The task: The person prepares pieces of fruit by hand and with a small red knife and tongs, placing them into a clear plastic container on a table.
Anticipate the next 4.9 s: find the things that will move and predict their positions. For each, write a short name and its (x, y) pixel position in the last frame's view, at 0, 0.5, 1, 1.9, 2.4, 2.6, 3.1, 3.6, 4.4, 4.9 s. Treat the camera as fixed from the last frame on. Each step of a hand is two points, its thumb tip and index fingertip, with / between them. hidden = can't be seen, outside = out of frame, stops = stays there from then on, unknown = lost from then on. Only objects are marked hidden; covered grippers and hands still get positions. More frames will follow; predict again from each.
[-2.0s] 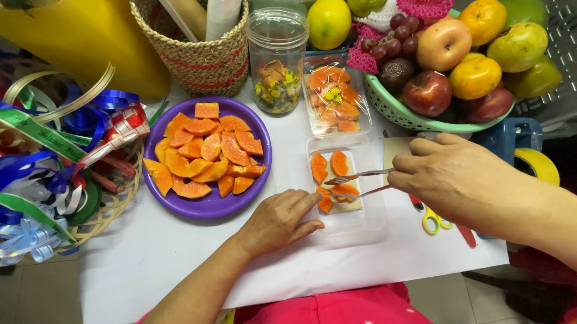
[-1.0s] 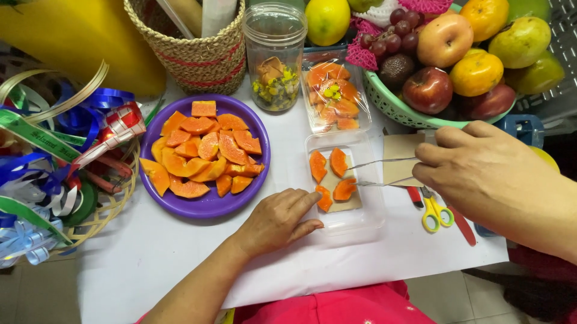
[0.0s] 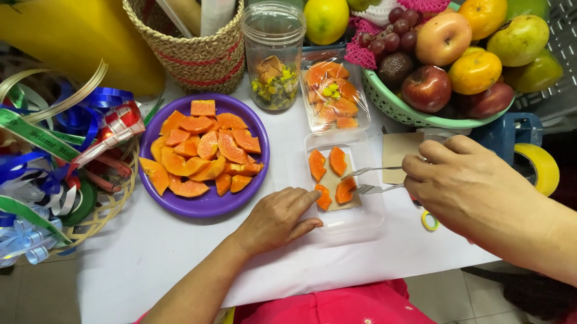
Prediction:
metal tongs with red handles: (386, 178) (390, 187) (385, 177) (367, 213) (363, 210) (365, 204) (369, 185) (361, 191) (335, 143) (302, 133)
left hand: (321, 223)/(317, 192) (321, 223)/(317, 192) (320, 223)/(317, 192) (321, 223)/(313, 185) (320, 223)/(315, 187) (321, 223)/(315, 186) (321, 224)/(314, 188) (320, 223)/(314, 188) (320, 216)/(309, 183) (317, 210)/(311, 181)
right hand: (438, 192)/(433, 200) (448, 211)/(436, 200) (433, 184)/(433, 198) (413, 218)/(418, 224) (406, 212)/(409, 220) (409, 210)/(415, 216) (404, 195)/(419, 198) (403, 198)/(403, 208) (373, 159)/(362, 126) (331, 146)/(321, 125)

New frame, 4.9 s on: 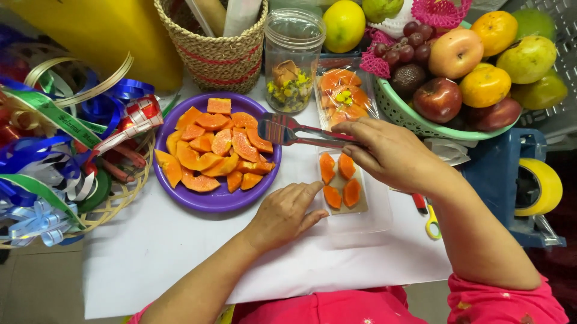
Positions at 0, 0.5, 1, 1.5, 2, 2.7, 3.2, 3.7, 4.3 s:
metal tongs with red handles: (317, 136) (310, 132) (278, 117) (273, 118) (269, 124) stops
right hand: (345, 149)/(336, 129) (333, 147)/(326, 124) (297, 123)/(297, 120) (292, 126)/(298, 122) (288, 133)/(290, 128) (290, 128)/(293, 128) (294, 131)/(296, 129) (292, 130)/(299, 129) (293, 127)/(293, 127)

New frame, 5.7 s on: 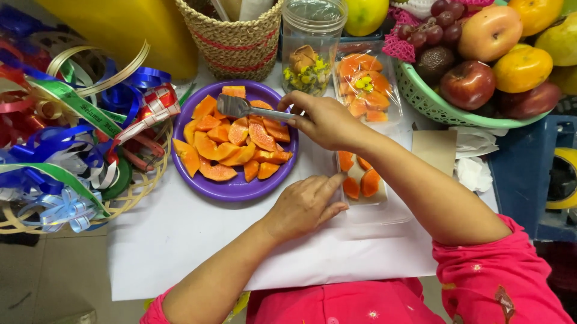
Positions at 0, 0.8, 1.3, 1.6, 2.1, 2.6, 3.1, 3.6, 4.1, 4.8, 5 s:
metal tongs with red handles: (269, 113) (303, 124) (296, 139) (299, 142) (385, 148) (427, 200) (422, 209) (424, 208) (395, 192) (396, 195) (396, 196)
curved papaya piece: hidden hidden hidden (243, 152) (323, 150) (376, 210) (366, 210) stops
right hand: (289, 120)/(281, 109) (329, 132)/(318, 123) (318, 148)/(306, 139) (320, 144)/(310, 139) (417, 156)/(402, 147) (467, 205)/(449, 204) (466, 225)/(446, 207) (476, 227)/(455, 215) (439, 213)/(418, 199) (440, 214)/(427, 201) (437, 216)/(428, 201)

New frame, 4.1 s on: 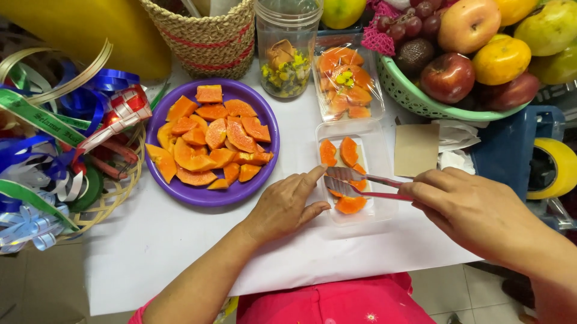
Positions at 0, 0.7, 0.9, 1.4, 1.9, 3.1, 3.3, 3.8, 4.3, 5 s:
metal tongs with red handles: (379, 187) (380, 190) (380, 191) (389, 184) (364, 190) (406, 172) (419, 155) (389, 117) (380, 107) (380, 105)
right hand: (423, 207)/(402, 194) (423, 209)/(410, 195) (420, 211)/(412, 195) (423, 206)/(419, 183) (415, 204)/(400, 208) (440, 190)/(443, 177) (470, 177)/(460, 158) (414, 144)/(399, 129) (391, 133)/(383, 122) (396, 134)/(385, 118)

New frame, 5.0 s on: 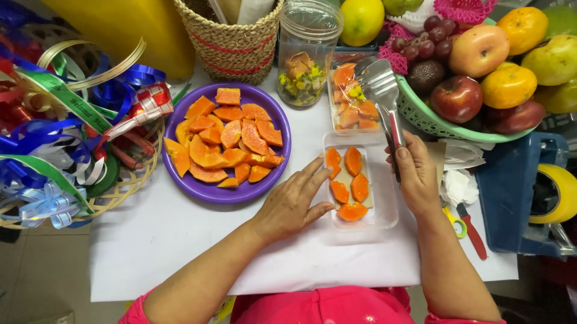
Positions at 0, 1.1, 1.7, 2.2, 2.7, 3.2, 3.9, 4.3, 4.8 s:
metal tongs with red handles: (390, 121) (409, 114) (409, 119) (402, 120) (398, 121) (379, 124) (319, 150) (326, 151) (329, 154)
right hand: (404, 150)/(394, 134) (418, 148)/(406, 133) (416, 151)/(405, 135) (412, 154)/(400, 138) (408, 155)/(398, 139) (394, 154)/(394, 130) (347, 168)/(342, 149) (357, 154)/(363, 162) (357, 149)/(359, 160)

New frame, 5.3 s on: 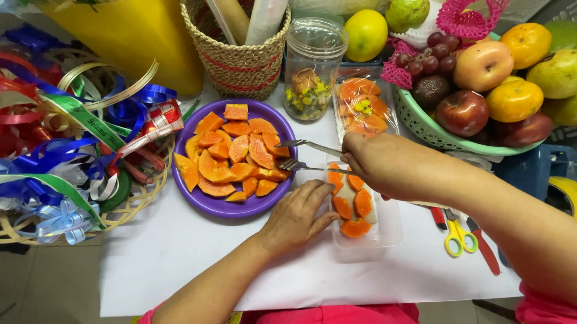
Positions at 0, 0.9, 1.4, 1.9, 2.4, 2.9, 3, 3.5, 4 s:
metal tongs with red handles: (325, 159) (327, 163) (325, 163) (323, 162) (319, 159) (313, 158) (313, 157) (314, 153) (371, 170)
angular papaya slice: (275, 146) (276, 144) (276, 143) (276, 142) (276, 142) (277, 144) (278, 144) (273, 139) (321, 148)
right hand: (340, 154)/(357, 166) (352, 179)/(343, 165) (346, 180)/(337, 165) (342, 180)/(336, 162) (337, 180)/(330, 152) (340, 182)/(332, 152) (340, 180)/(333, 151) (360, 182)/(335, 147) (426, 206)/(402, 175)

